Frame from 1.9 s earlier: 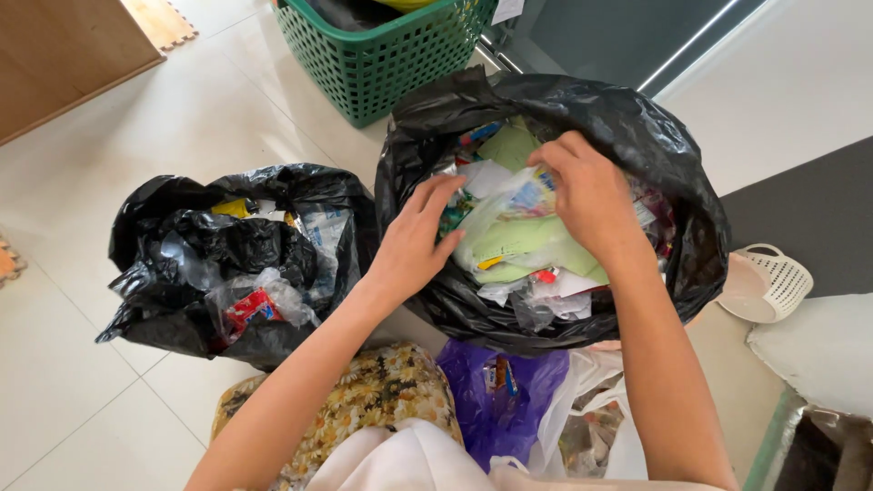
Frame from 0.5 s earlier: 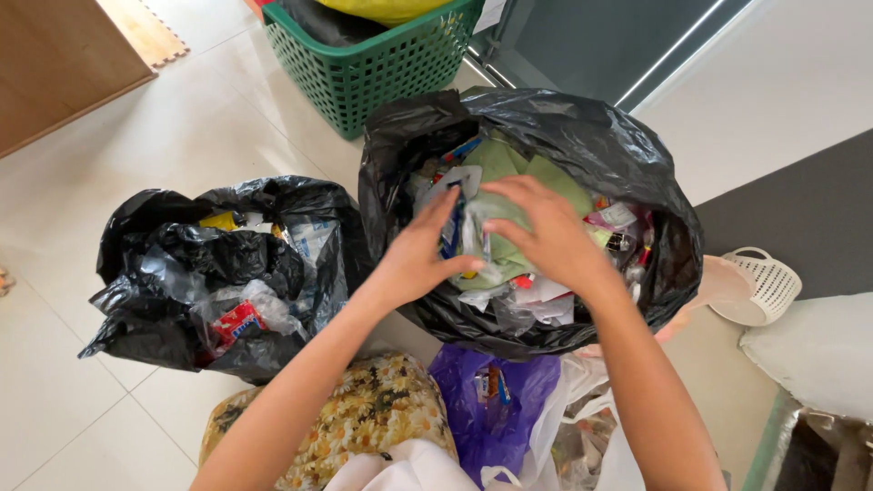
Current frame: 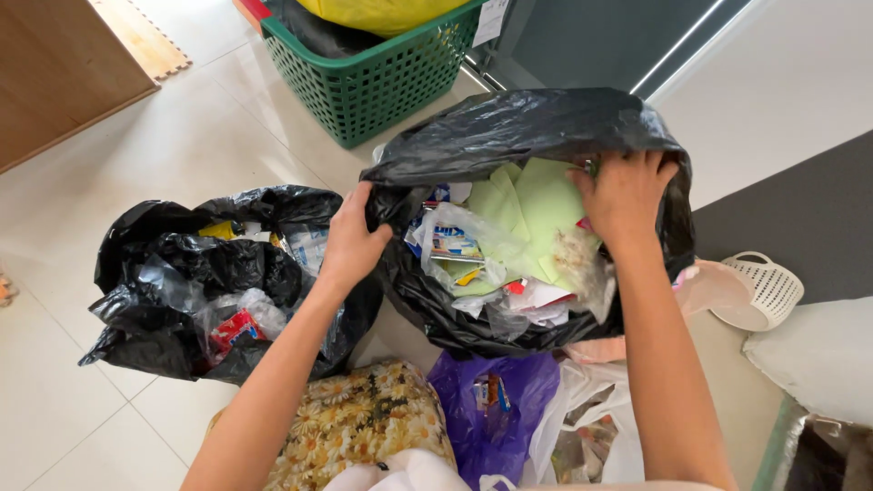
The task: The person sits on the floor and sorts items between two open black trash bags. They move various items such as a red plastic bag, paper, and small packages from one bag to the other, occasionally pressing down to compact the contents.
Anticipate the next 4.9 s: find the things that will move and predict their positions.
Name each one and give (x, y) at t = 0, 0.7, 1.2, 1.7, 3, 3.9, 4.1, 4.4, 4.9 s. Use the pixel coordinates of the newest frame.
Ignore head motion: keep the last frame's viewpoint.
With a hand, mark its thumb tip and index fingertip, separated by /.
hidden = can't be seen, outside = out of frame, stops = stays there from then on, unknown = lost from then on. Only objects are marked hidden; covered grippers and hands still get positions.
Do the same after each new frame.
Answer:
large black trash bag: (529, 218) (481, 220) (533, 224) stops
bunch of white plastic and wrappers: (461, 248) (461, 248) (461, 248) (461, 248) (510, 202) (456, 181) (239, 241) (216, 224) (286, 296)
silver Klin sachet: hidden hidden hidden hidden (509, 116) (519, 155) (521, 163) (524, 174) (524, 174)
left hand: (390, 225)/(369, 181) (348, 218)/(306, 126) (391, 252)/(371, 196) (419, 310)/(388, 218) (467, 248)/(468, 233) (390, 286)/(334, 200) (420, 284)/(393, 217) (230, 281)/(245, 269) (324, 341)/(274, 272)
right hand: (570, 176)/(596, 154) (558, 185)/(569, 157) (466, 258)/(455, 190) (452, 275)/(438, 201) (583, 140)/(559, 128) (505, 105)/(490, 87) (287, 105)/(274, 84) (275, 158)/(264, 124) (326, 300)/(337, 262)

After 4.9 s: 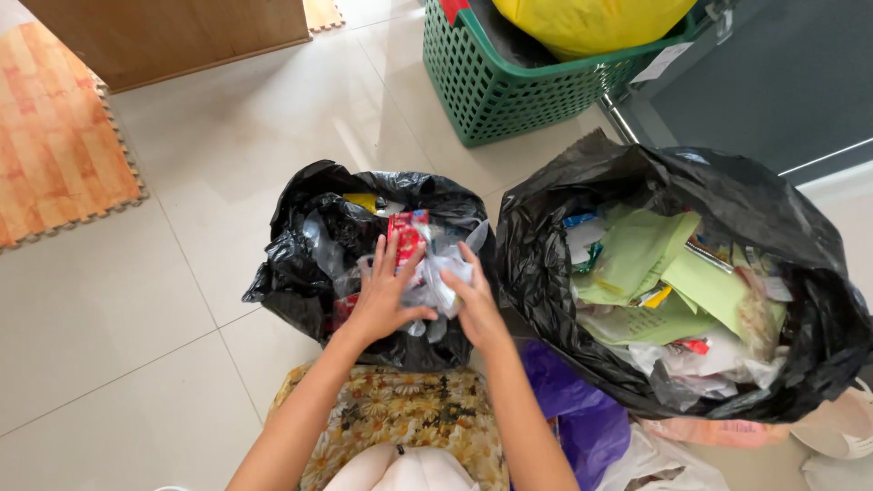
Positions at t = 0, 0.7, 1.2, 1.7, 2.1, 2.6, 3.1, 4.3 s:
small black trash bag: (371, 266) (371, 266) (370, 257) (373, 246) (373, 246) (373, 246) (376, 263) (380, 247)
bunch of white plastic and wrappers: (426, 266) (423, 261) (418, 268) (424, 259) (427, 249) stops
left hand: (436, 318)/(415, 240) (386, 266)/(390, 242) (435, 305)/(436, 283) (413, 285)/(412, 245) (449, 275)/(446, 232) (378, 339)/(386, 307) (300, 284)/(258, 246) (447, 285)/(448, 234)
right hand: (446, 280)/(459, 247) (460, 281)/(463, 261) (486, 301)/(483, 275) (458, 244)/(448, 207) (456, 257)/(453, 220) (403, 283)/(401, 245) (352, 272)/(349, 235) (463, 222)/(452, 201)

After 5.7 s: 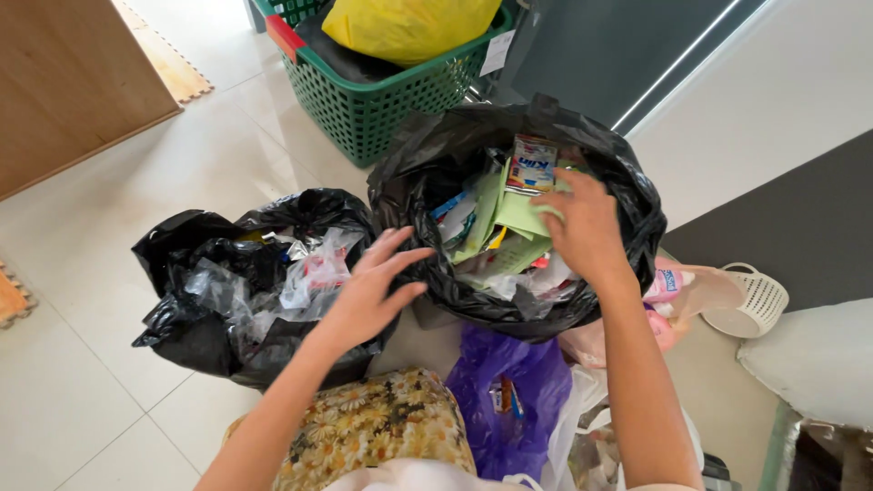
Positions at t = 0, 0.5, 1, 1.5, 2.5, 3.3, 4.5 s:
small black trash bag: (259, 289) (259, 289) (259, 289) (259, 289) (259, 289) (283, 299) (245, 309)
light green paper sheet: (480, 215) (489, 190) (455, 186) (439, 225) (279, 296) (306, 290) (292, 281)
silver Klin sachet: (532, 165) (532, 165) (532, 165) (532, 165) (532, 165) (532, 165) (360, 220)
left hand: (419, 289)/(426, 252) (479, 219)/(475, 178) (442, 209)/(437, 178) (358, 281)/(357, 235) (285, 361)/(267, 321) (345, 336)/(344, 296) (282, 389)/(276, 365)
right hand: (542, 215)/(533, 198) (545, 222)/(542, 201) (485, 235)/(494, 179) (437, 223)/(439, 154) (327, 368)/(312, 309) (372, 411)/(369, 401) (360, 308)/(350, 291)

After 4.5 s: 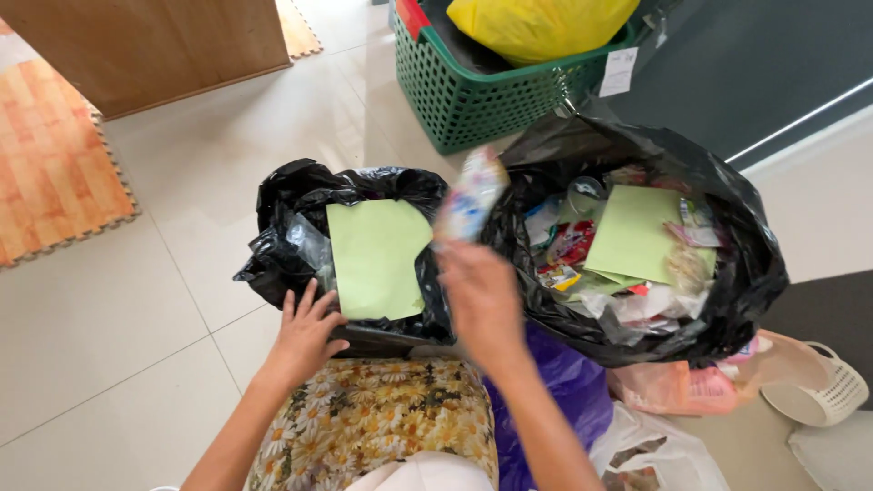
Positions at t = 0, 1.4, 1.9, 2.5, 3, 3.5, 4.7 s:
small black trash bag: (352, 256) (333, 255) (347, 247) stops
silver Klin sachet: (471, 198) (363, 286) (367, 268) stops
small clear plastic cup: (587, 195) (587, 195) (587, 195) (587, 195) (587, 195) (587, 195) (336, 238)
left hand: (344, 342)/(342, 319) (239, 252)/(235, 266) (247, 245)/(221, 233) (275, 265)/(235, 223) (471, 278)/(473, 232) (546, 217)/(566, 185) (338, 262)/(332, 260)
right hand: (451, 279)/(446, 262) (300, 298)/(290, 259) (320, 276)/(304, 242) (485, 257)/(479, 227) (623, 261)/(628, 230) (613, 263)/(614, 233) (407, 257)/(403, 237)

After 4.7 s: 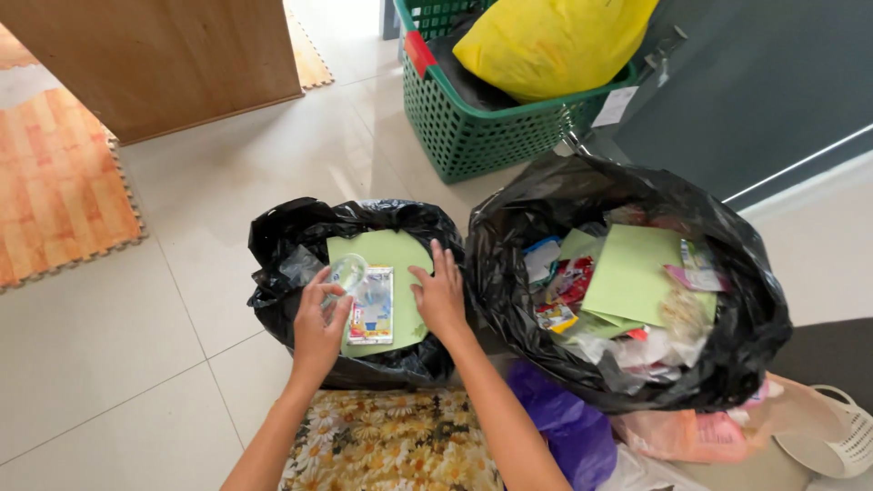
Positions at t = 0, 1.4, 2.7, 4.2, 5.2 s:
small clear plastic cup: (346, 274) (410, 246) stops
bunch of snack wrappers and white paper: (554, 289) (554, 289) (540, 266) (312, 301) (310, 289)
left hand: (347, 296)/(342, 294) (378, 294)/(367, 257) (526, 297)/(510, 244) (276, 315)/(260, 303) (262, 344)/(250, 292)
right hand: (416, 289)/(413, 268) (532, 293)/(529, 257) (547, 291)/(524, 255) (345, 327)/(308, 307) (313, 350)/(289, 286)

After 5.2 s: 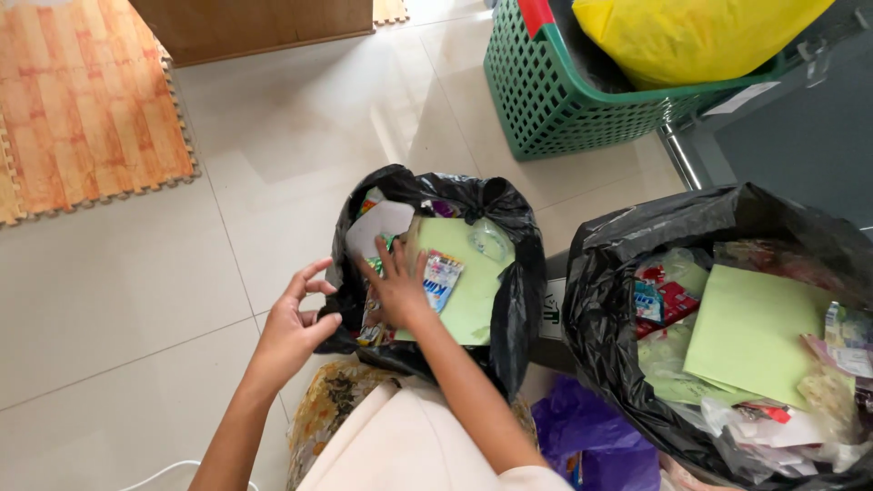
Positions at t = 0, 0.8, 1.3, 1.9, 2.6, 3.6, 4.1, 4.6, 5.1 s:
small black trash bag: (436, 277) (436, 277) (436, 277) (436, 277) (436, 277) (436, 277) (436, 277) (436, 277) (422, 261)
bunch of snack wrappers and white paper: (378, 259) (383, 231) stops
folded light green paper: (757, 334) (757, 334) (757, 334) (780, 320) (669, 311) (663, 302) (608, 236) (378, 254) (440, 265)
green paper with handwriting: (682, 375) (682, 375) (682, 375) (682, 375) (724, 310) (859, 290) (620, 269) (374, 282) (447, 277)
left hand: (337, 320)/(330, 262) (401, 298)/(395, 253) (681, 354)/(697, 313) (707, 330)/(694, 260) (595, 313)/(608, 254) (608, 326)/(604, 273) (580, 287)/(556, 254) (347, 298)/(342, 275) (420, 280)/(375, 221)
right hand: (372, 323)/(357, 253) (689, 359)/(700, 320) (823, 388)/(859, 350) (846, 379)/outside (770, 334)/(763, 319) outside (706, 391)/(707, 356) (546, 324)/(552, 305) (540, 267)/(553, 233)

